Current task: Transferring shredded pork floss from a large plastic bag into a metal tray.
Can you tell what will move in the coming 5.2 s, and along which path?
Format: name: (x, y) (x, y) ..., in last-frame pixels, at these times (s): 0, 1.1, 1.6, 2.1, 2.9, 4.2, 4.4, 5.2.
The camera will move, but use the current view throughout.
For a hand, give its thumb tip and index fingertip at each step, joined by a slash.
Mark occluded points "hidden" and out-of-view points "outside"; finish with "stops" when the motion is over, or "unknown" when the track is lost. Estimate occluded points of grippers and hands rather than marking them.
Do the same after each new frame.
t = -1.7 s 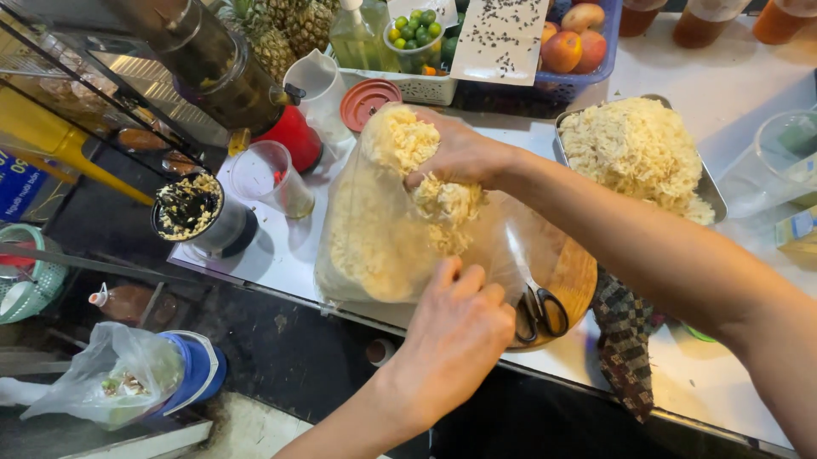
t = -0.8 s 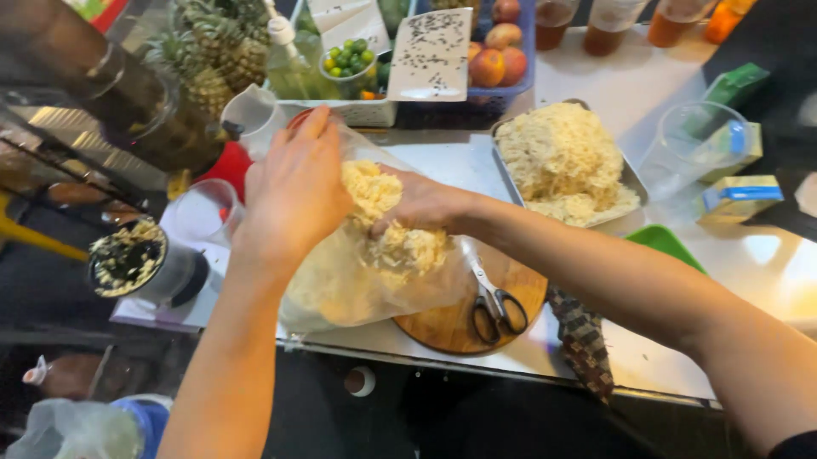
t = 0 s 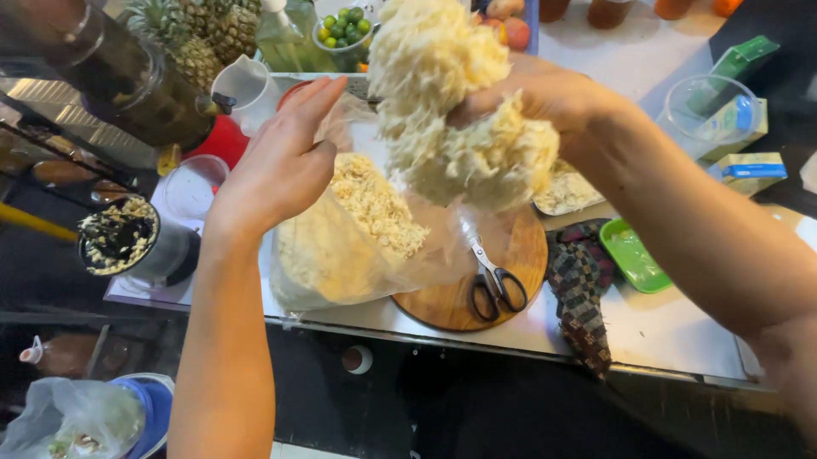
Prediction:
large clear plastic bag of pork floss: (355, 229) (376, 128) stops
handful of shredded pork floss: (453, 108) (566, 119) hidden hidden hidden hidden hidden hidden
left hand: (324, 145)/(339, 80) (557, 128)/(538, 104) (573, 118)/(563, 84) (566, 123)/(552, 92) (554, 128)/(542, 102) (551, 135)/(540, 105) (552, 134)/(543, 102) (550, 126)/(534, 95)
right hand: (467, 117)/(433, 91) (552, 146)/(572, 120) (562, 144)/(587, 85) (565, 166)/(579, 81) (580, 105)/(598, 83) (587, 158)/(619, 166) (587, 149)/(614, 158) (605, 127)/(625, 108)

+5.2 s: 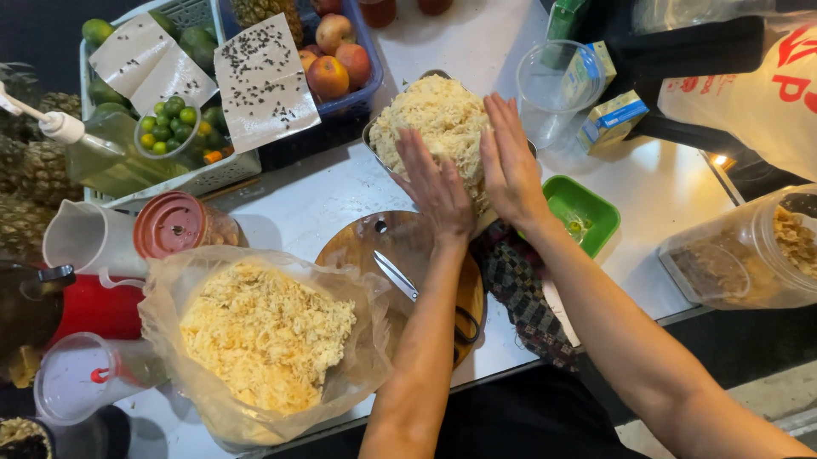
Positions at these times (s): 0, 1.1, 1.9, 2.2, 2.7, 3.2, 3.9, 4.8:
metal tray heaped with pork floss: (444, 143) (444, 143) (456, 156) (464, 155) (586, 279) outside (760, 337) outside
left hand: (444, 160)/(407, 133) (407, 181)/(384, 170) (444, 211)/(441, 195) (453, 229)/(438, 199) (560, 442)/(525, 344) outside outside/(751, 401) outside
right hand: (499, 134)/(504, 99) (537, 127)/(524, 114) (530, 166)/(517, 160) (551, 167)/(534, 162) (714, 300)/(678, 282) outside outside/(785, 331) outside

